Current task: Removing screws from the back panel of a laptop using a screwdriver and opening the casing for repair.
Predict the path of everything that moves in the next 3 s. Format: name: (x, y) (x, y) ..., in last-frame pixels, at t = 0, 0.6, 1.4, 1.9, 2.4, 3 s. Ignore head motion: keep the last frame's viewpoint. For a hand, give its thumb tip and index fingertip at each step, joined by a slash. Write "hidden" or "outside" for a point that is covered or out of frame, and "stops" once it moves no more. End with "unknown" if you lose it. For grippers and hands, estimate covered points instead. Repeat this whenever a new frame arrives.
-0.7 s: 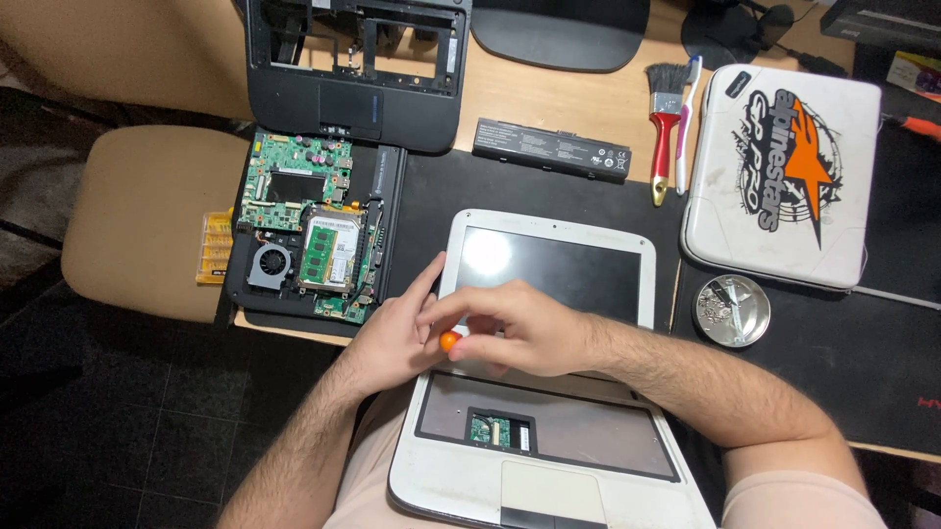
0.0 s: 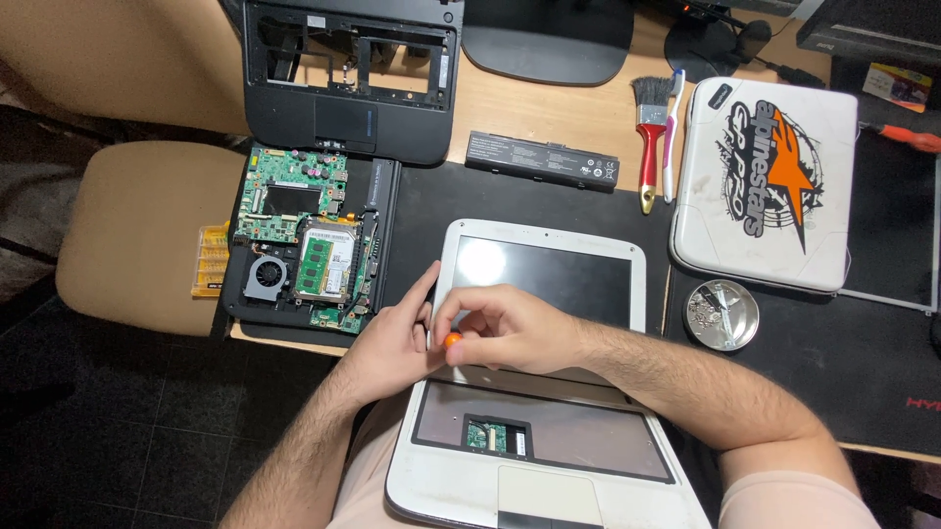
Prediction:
orange-handled screwdriver: (453, 341) (453, 337) (459, 340) (448, 330) (456, 318) (764, 281)
left hand: (446, 354)/(434, 267) (445, 354)/(433, 268) (451, 355)/(435, 267) (447, 352)/(435, 268) (445, 354)/(434, 271) (433, 330)/(439, 266)
right hand: (441, 354)/(435, 340) (446, 339)/(430, 332) (450, 352)/(440, 331) (445, 328)/(424, 338) (449, 324)/(434, 316) (709, 287)/(734, 271)

